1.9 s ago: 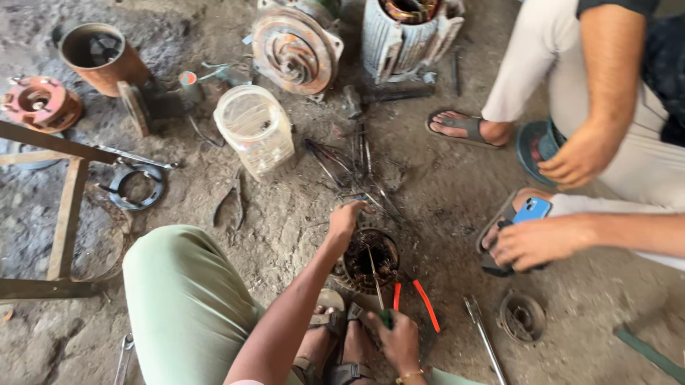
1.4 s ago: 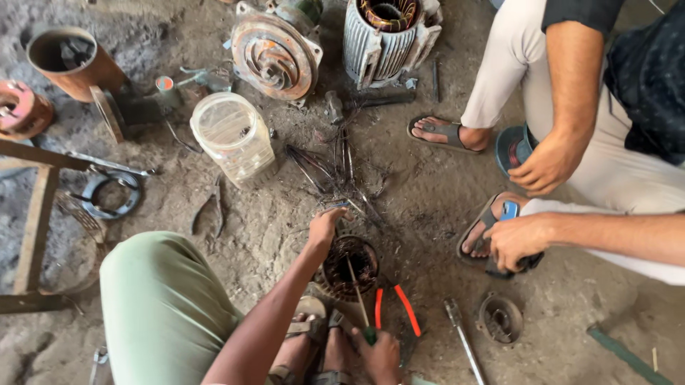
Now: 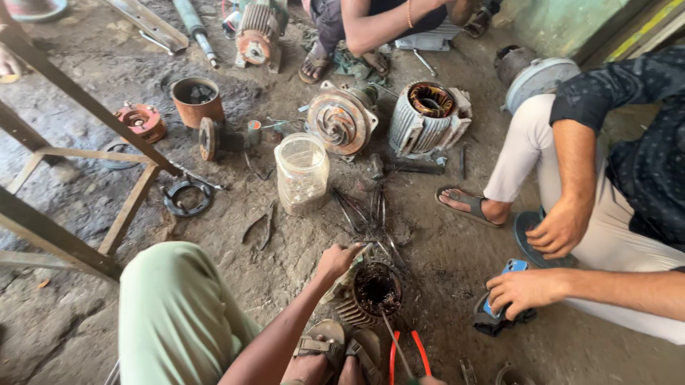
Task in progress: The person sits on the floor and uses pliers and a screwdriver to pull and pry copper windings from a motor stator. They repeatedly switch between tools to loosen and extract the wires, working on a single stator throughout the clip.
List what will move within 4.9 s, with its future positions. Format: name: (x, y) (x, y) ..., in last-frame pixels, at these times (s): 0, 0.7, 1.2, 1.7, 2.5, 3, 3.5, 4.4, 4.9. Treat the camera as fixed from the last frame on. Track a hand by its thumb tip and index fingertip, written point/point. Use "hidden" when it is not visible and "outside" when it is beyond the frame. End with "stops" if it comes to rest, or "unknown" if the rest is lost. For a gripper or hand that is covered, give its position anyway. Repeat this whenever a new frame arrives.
green-handled screwdriver: (399, 351) (437, 328) (438, 323) stops
orange-handled cutting pliers: (406, 344) (406, 344) hidden hidden (412, 344) (408, 334) (444, 300) (400, 354) (403, 349)
left hand: (364, 240)/(348, 261) (348, 264)/(342, 270) (356, 256)/(349, 263) (358, 255)/(350, 262) (353, 264)/(351, 266) (349, 263)/(342, 259) (355, 255)/(351, 261) (361, 267)/(355, 275) (361, 270)/(356, 277)

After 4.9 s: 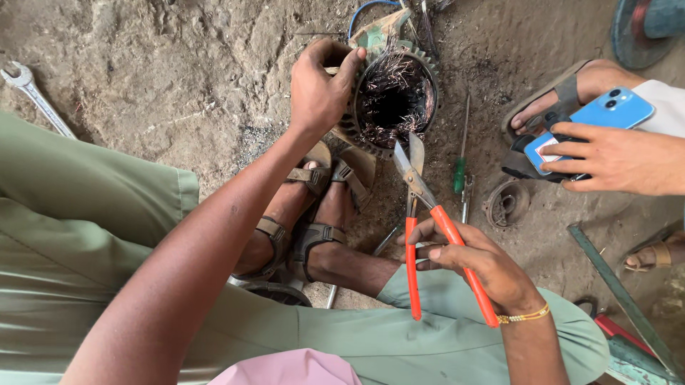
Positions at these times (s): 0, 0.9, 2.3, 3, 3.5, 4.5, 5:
orange-handled cutting pliers: (426, 219) (418, 216) (406, 194) (401, 207) (404, 170) (389, 170) (388, 170)
left hand: (362, 51)/(350, 59) (357, 48)/(346, 56) (389, 201)/(379, 209) (386, 223)/(406, 240) (383, 168)/(400, 214) (416, 236)/(403, 241) (404, 230)/(400, 236)
right hand: (436, 252)/(411, 241) (418, 231)/(408, 236) (398, 196)/(423, 205) (397, 211)/(404, 219) (392, 160)/(408, 164) (363, 173)/(371, 191) (364, 174)/(378, 188)

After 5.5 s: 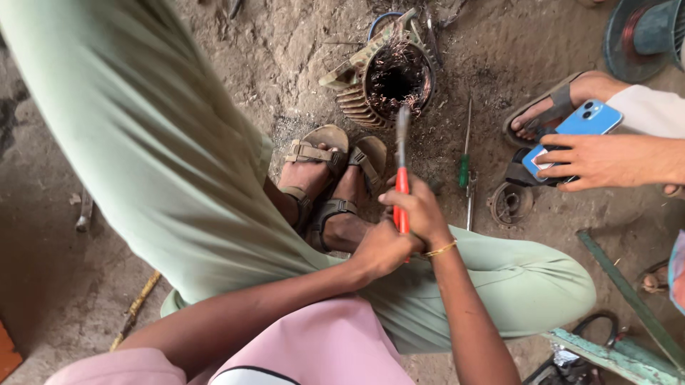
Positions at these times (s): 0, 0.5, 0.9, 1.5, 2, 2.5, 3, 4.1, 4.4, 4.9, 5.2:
green-handled screwdriver: (467, 144) (467, 144) (467, 144) (467, 144) (467, 144) (467, 144) (467, 144) hidden hidden (436, 166) (379, 147)
orange-handled cutting pliers: (401, 180) (469, 155) (453, 153) (456, 154) (447, 157) (450, 165) (400, 208) hidden hidden hidden (404, 191)
left hand: (421, 243)/(407, 236) (384, 118)/(383, 109) (379, 109)/(374, 108) (370, 111)/(368, 93) (379, 162)/(370, 119) (398, 160)/(368, 106) (392, 165)/(370, 108) unknown
right hand: (389, 195)/(392, 184) (446, 168)/(446, 151) (427, 170)/(433, 154) (433, 172)/(435, 155) (423, 170)/(426, 154) (426, 174)/(431, 160) (385, 205)/(410, 204) outside outside/(670, 144) (453, 152)/(442, 153) (407, 180)/(401, 178)

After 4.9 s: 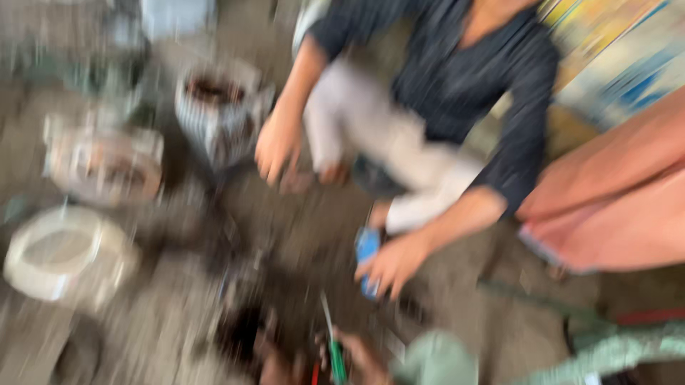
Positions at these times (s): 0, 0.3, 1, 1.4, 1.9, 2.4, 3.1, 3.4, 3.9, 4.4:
green motor stator with frayed copper windings: (246, 332) (246, 332) (246, 332) (246, 332) (246, 332) (246, 332) (251, 336) (256, 336) (258, 340) (263, 338)
green-handled screwdriver: (333, 340) (285, 364) (296, 313) (301, 326) outside outside (310, 353) (318, 353) (302, 356) (302, 360)
left hand: (318, 329)/(279, 303) (293, 360)/(270, 358) (285, 363)/(251, 332) (285, 359)/(249, 332) outside/(279, 379) outside (226, 327)/(209, 326) (228, 317)/(221, 315) (221, 298)/(216, 318) (227, 303)/(227, 322)
right hand: (326, 326)/(321, 333) (320, 372)/(317, 373) (289, 319)/(291, 302) (289, 340)/(299, 329) outside/(397, 384) outside (314, 357)/(326, 340) (320, 350)/(337, 334) (287, 347)/(309, 345) (290, 353)/(308, 353)

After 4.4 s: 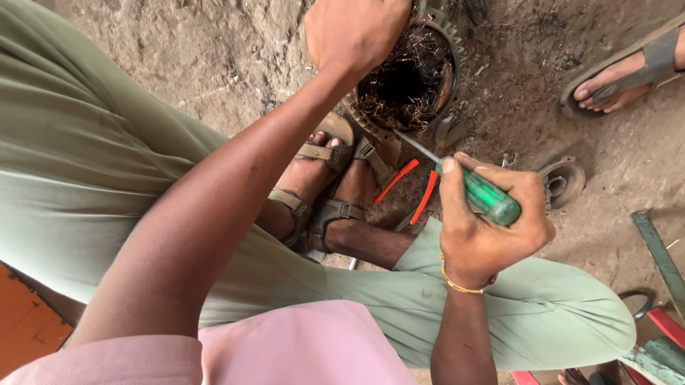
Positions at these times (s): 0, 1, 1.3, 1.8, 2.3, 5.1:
green-handled screwdriver: (452, 171) (451, 192) (459, 190) (438, 201) (404, 212) (432, 202)
right hand: (454, 160)/(475, 182) (457, 184)/(480, 206) (469, 185)/(493, 207) (448, 207)/(465, 229) (388, 233)/(422, 222) (423, 213)/(425, 218)

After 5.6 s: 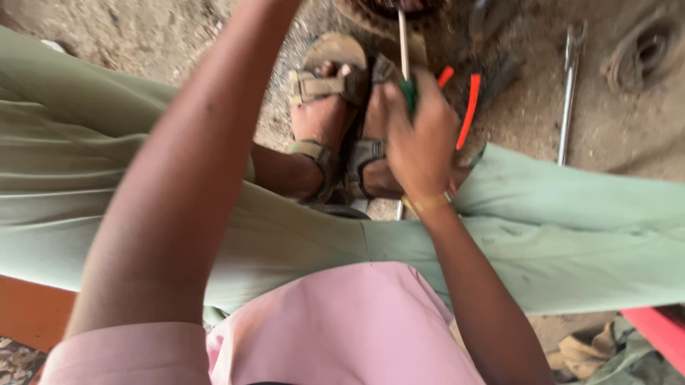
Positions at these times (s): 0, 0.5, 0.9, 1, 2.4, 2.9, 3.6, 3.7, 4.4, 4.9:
green-handled screwdriver: (407, 77) (421, 88) (437, 164) (440, 170) (444, 169) (405, 93) (394, 88) (392, 81) (557, 41) (537, 4)
right hand: (389, 83)/(404, 75) (409, 118)/(413, 130) (436, 195)/(425, 207) (441, 201)/(428, 212) (440, 198)/(428, 210) (385, 110)/(396, 142) (385, 98)/(394, 120) (383, 95)/(399, 118) (521, 64)/(544, 75) (515, 53)/(540, 32)

